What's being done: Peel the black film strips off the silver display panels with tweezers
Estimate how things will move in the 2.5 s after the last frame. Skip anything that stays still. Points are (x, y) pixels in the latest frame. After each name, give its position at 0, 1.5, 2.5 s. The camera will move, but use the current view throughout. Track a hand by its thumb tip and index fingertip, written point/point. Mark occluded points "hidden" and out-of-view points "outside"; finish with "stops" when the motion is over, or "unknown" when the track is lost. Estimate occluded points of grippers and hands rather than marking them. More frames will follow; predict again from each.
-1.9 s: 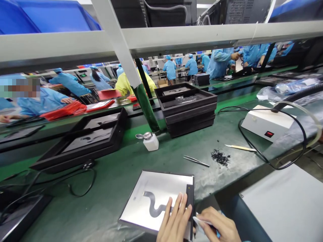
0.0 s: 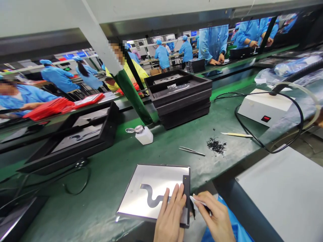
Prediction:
white cleaning wipe: (195, 200) (192, 197) (192, 219)
left hand: (175, 212)/(187, 196) (177, 212)/(184, 201) (174, 221)/(183, 200)
right hand: (197, 201)/(192, 203) (197, 195)/(190, 196) (189, 215)/(191, 223)

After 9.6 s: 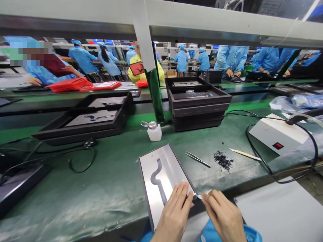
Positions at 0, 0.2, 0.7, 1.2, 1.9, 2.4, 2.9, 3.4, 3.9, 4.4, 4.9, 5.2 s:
right hand: (206, 198)/(202, 200) (206, 197)/(201, 197) (206, 200)/(199, 192) (206, 197)/(202, 199) (205, 200)/(200, 193) (207, 194)/(202, 197) (205, 195)/(200, 191) (206, 196)/(201, 197) (205, 198)/(200, 193) (205, 198)/(199, 193) (206, 195)/(201, 197) (205, 197)/(199, 193)

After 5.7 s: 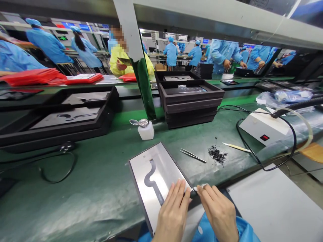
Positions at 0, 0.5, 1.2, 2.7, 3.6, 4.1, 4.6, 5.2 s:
white cleaning wipe: (198, 188) (197, 189) (194, 185) (195, 185) (194, 183) (197, 139) (194, 141) (194, 141)
metal tweezers: (193, 155) (193, 155) (193, 155) (193, 155) (193, 155) (193, 155) (186, 152) (187, 223)
left hand: (186, 198)/(190, 188) (186, 198)/(190, 188) (186, 200)/(190, 190) (187, 198)/(190, 189) (187, 198)/(191, 190) (184, 200)/(190, 190) (168, 228)/(179, 212) (165, 229)/(175, 215)
right hand: (203, 192)/(196, 190) (202, 193)/(196, 191) (198, 184)/(195, 189) (197, 185)/(194, 188) (197, 184)/(195, 188) (198, 140)/(197, 141) (187, 153)/(187, 157) (191, 224)/(188, 226)

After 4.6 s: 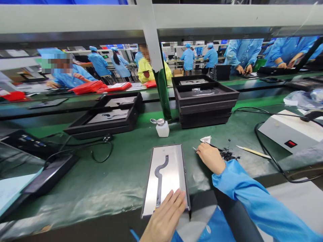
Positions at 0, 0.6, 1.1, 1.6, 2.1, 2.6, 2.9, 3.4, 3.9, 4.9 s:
metal tweezers: (197, 151) (193, 213) (192, 212) (191, 210) (190, 211) (191, 212) (191, 210) (190, 211) (190, 210) (193, 203)
left hand: (176, 213)/(187, 202) (174, 213)/(184, 203) (173, 212)/(184, 203) (173, 213)/(183, 203) (173, 212)/(184, 205) (170, 214)/(186, 209) (172, 212)/(184, 199) (173, 211)/(181, 193) (172, 210)/(181, 193) (184, 215)/(186, 199)
right hand: (198, 151)/(198, 155) (198, 214)/(194, 216) (196, 213)/(193, 216) (195, 210)/(194, 217) (188, 212)/(196, 217) (189, 214)/(196, 216) (193, 210)/(200, 219) (189, 207)/(197, 219) (191, 210)/(199, 218) (195, 203)/(198, 211)

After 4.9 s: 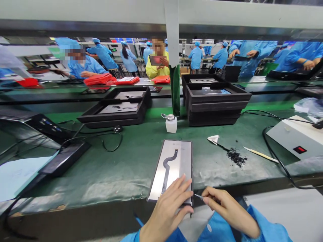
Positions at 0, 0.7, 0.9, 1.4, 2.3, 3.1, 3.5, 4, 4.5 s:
metal tweezers: (200, 196) (212, 202) (205, 209) (200, 208) (200, 206) stops
left hand: (192, 207)/(194, 192) (205, 167)/(209, 169) (194, 174)/(203, 167) (186, 203)/(193, 191) stops
right hand: (202, 197)/(205, 205) (218, 205)/(214, 207) (210, 214)/(203, 209) (206, 213)/(200, 209) (207, 210)/(200, 209) (205, 206)/(201, 212) stops

